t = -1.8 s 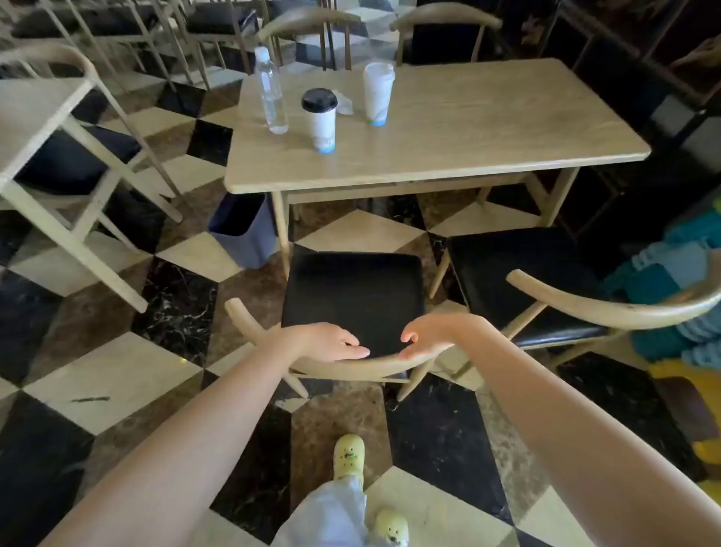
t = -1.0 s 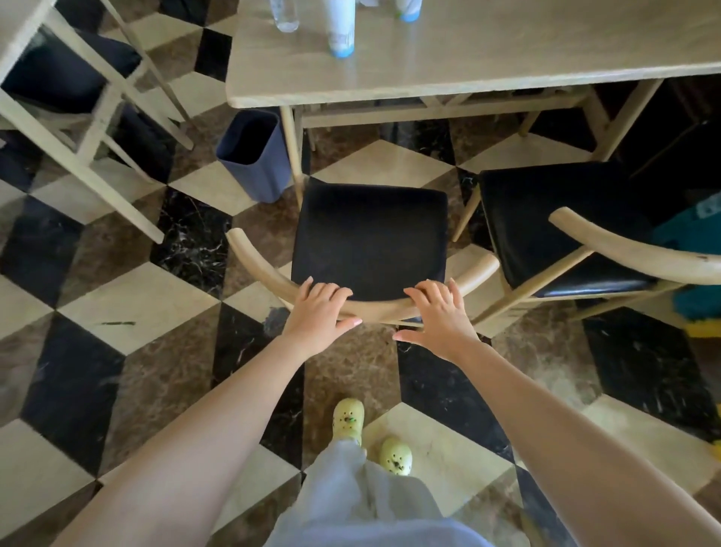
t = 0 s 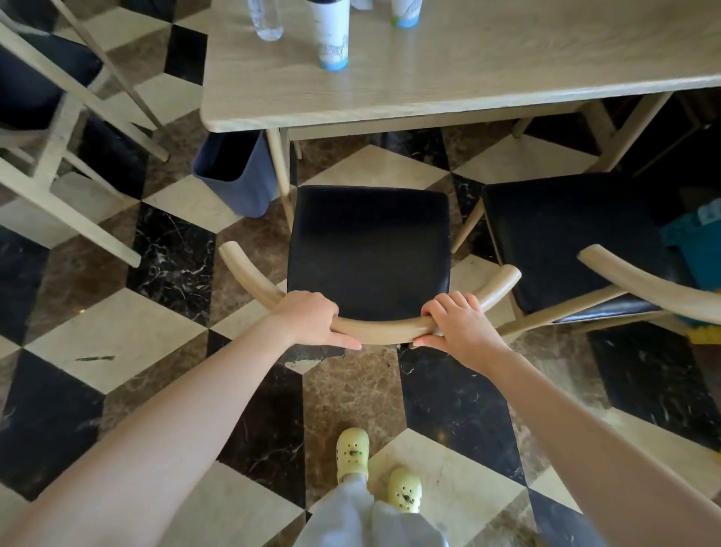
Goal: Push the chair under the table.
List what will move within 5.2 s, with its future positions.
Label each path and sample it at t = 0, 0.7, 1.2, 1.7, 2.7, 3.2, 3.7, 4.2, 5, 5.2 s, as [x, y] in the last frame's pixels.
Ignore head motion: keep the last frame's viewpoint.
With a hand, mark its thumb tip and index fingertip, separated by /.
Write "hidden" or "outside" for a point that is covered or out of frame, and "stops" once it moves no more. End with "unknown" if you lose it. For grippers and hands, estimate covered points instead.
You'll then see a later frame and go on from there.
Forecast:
wooden chair with black seat: [370, 262] [367, 257] [372, 220] [376, 189] [381, 197] [376, 196] [392, 174] [385, 191] stops
wooden chair with black seat: [586, 246] [586, 246] [586, 246] [586, 246] [586, 246] [586, 246] [586, 246] [586, 246] [574, 244] [571, 245]
left hand: [360, 340]/[329, 323] [358, 338]/[327, 311] [363, 263]/[329, 245] [381, 205]/[347, 193] [393, 204]/[363, 198] [383, 210]/[364, 207] [457, 195]/[428, 190] [678, 215]/[609, 208] outside outside
right hand: [412, 337]/[421, 311] [410, 332]/[435, 312] [413, 269]/[439, 252] [423, 207]/[445, 193] [435, 205]/[453, 193] [443, 201]/[446, 188] [519, 217]/[514, 201] outside outside outside

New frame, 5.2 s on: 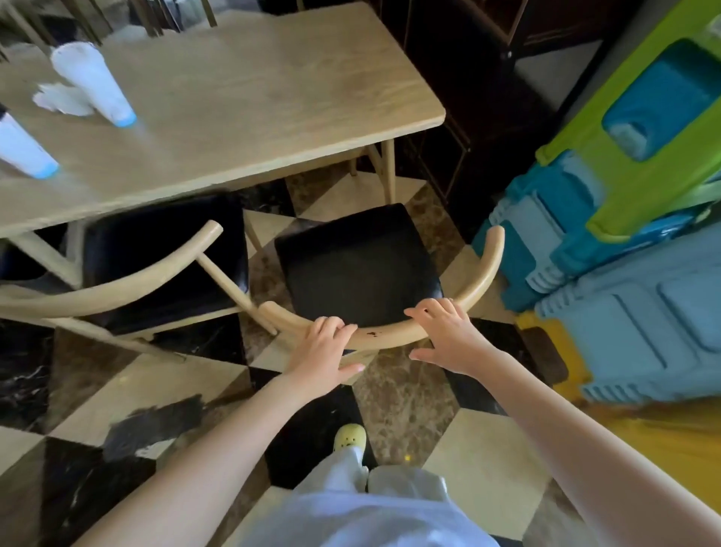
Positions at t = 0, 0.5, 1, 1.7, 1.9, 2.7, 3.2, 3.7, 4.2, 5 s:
wooden chair with black seat: [363, 276] [361, 279] [355, 278] [334, 257] [332, 248] [331, 233] [330, 232] [331, 230] [330, 220] [347, 212]
left hand: [366, 360]/[357, 318] [376, 348]/[361, 311] [346, 336]/[331, 325] [310, 288]/[296, 277] [306, 276]/[293, 264] [312, 244]/[295, 235] [312, 233]/[296, 225] [316, 224]/[304, 222] [333, 194]/[319, 204] [183, 345]/[181, 358]
right hand: [408, 351]/[403, 304] [439, 332]/[424, 294] [418, 314]/[426, 292] [380, 269]/[394, 247] [375, 258]/[388, 238] [369, 220]/[376, 208] [366, 214]/[373, 200] [369, 215]/[369, 210] [365, 190]/[369, 190] [206, 317]/[214, 310]

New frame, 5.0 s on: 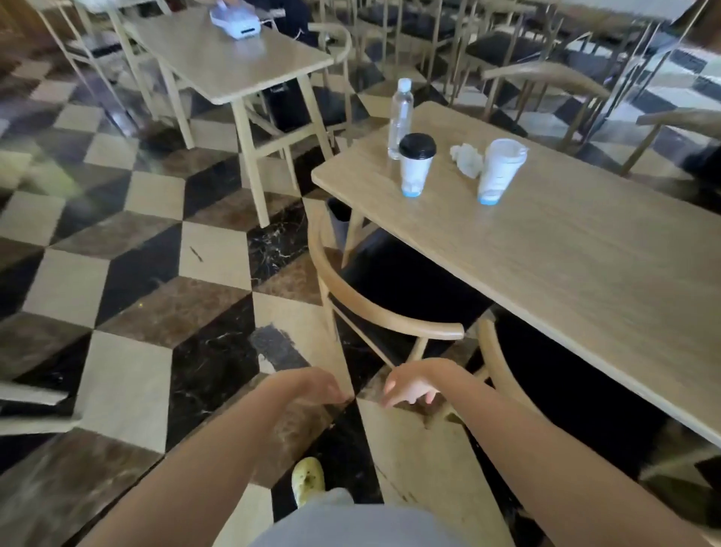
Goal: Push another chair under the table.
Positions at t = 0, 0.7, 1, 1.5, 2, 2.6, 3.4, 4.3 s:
left hand: [347, 396]/[335, 393] [225, 285]/[224, 296] [221, 219]/[218, 231] [257, 164]/[246, 170] [306, 122]/[305, 133] [372, 95]/[372, 105] [441, 67]/[441, 77] [557, 55]/[571, 63]
right hand: [379, 404]/[388, 395] [248, 281]/[264, 286] [249, 226]/[263, 233] [282, 174]/[287, 184] [317, 136]/[322, 150] [374, 109]/[378, 125] [441, 82]/[441, 96] [517, 88]/[511, 99]

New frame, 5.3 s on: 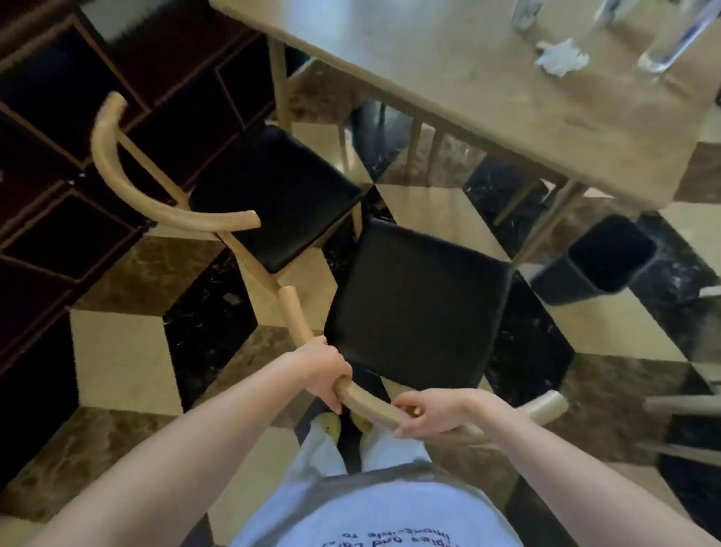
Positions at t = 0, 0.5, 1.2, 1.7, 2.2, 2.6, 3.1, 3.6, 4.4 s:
wooden chair with black seat: [415, 316] [410, 322] [427, 297] [447, 260] [457, 220] [456, 211] [458, 208] [459, 210] [467, 205]
left hand: [345, 409]/[345, 384] [341, 406]/[344, 374] [361, 349]/[360, 329] [394, 292]/[390, 274] [406, 225]/[407, 211] [409, 204]/[411, 190] [415, 196]/[414, 182] [414, 195]/[417, 185] [361, 254]/[366, 233]
right hand: [391, 435]/[388, 406] [412, 444]/[412, 422] [440, 387]/[452, 372] [468, 326]/[477, 312] [470, 253]/[480, 247] [468, 232]/[478, 227] [474, 219]/[484, 214] [468, 228]/[478, 225] [403, 271]/[426, 241]

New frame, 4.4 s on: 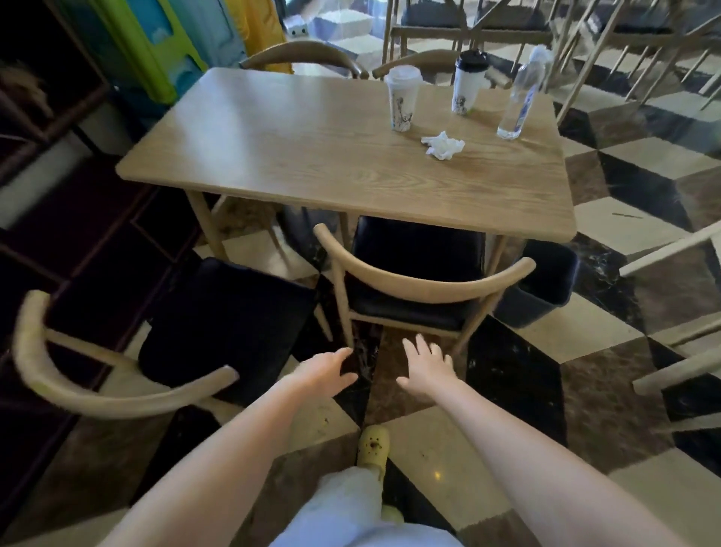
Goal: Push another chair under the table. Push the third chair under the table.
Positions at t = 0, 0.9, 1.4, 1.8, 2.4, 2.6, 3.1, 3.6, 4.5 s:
wooden chair with black seat: [214, 336] [214, 336] [218, 333] [221, 334] [209, 334] [207, 334] [205, 322] [208, 297] [217, 265]
left hand: [354, 375]/[348, 349] [70, 525]/[86, 501] outside/[13, 387] [18, 392]/[53, 365] [34, 394]/[59, 371] [37, 393]/[61, 372] [40, 373]/[58, 355] [71, 332]/[85, 317] [114, 291]/[120, 279]
right hand: [399, 374]/[407, 334] [143, 502]/[174, 475] [45, 412]/[79, 404] [57, 423]/[90, 394] [53, 409]/[85, 397] [60, 419]/[90, 395] [88, 396]/[115, 382] [110, 352]/[134, 341] [152, 303]/[174, 295]

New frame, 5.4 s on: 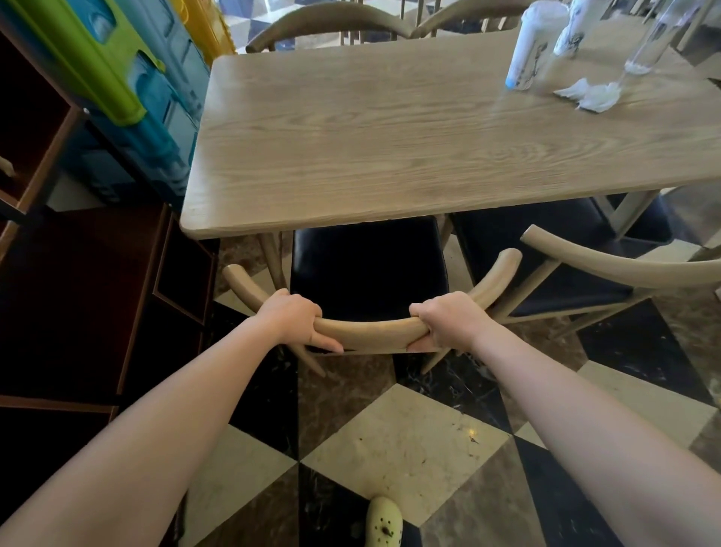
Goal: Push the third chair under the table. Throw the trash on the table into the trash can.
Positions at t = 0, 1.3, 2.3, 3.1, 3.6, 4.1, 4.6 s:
wooden chair with black seat: [367, 280] [373, 271] [382, 272] stops
crumpled white tissue: [590, 95] [590, 95] [590, 95] [590, 95] [590, 95] [585, 96] [632, 94]
left hand: [345, 345]/[313, 330] [355, 314]/[346, 299] [478, 221]/[462, 227] [678, 168]/[642, 181] [631, 115]/[619, 122] [587, 98]/[578, 92] [650, 42]/[628, 19]
right hand: [404, 336]/[411, 316] [414, 317]/[421, 294] [537, 240]/[532, 242] outside [686, 119]/[672, 124] [603, 104]/[578, 88] [648, 86]/[628, 88]

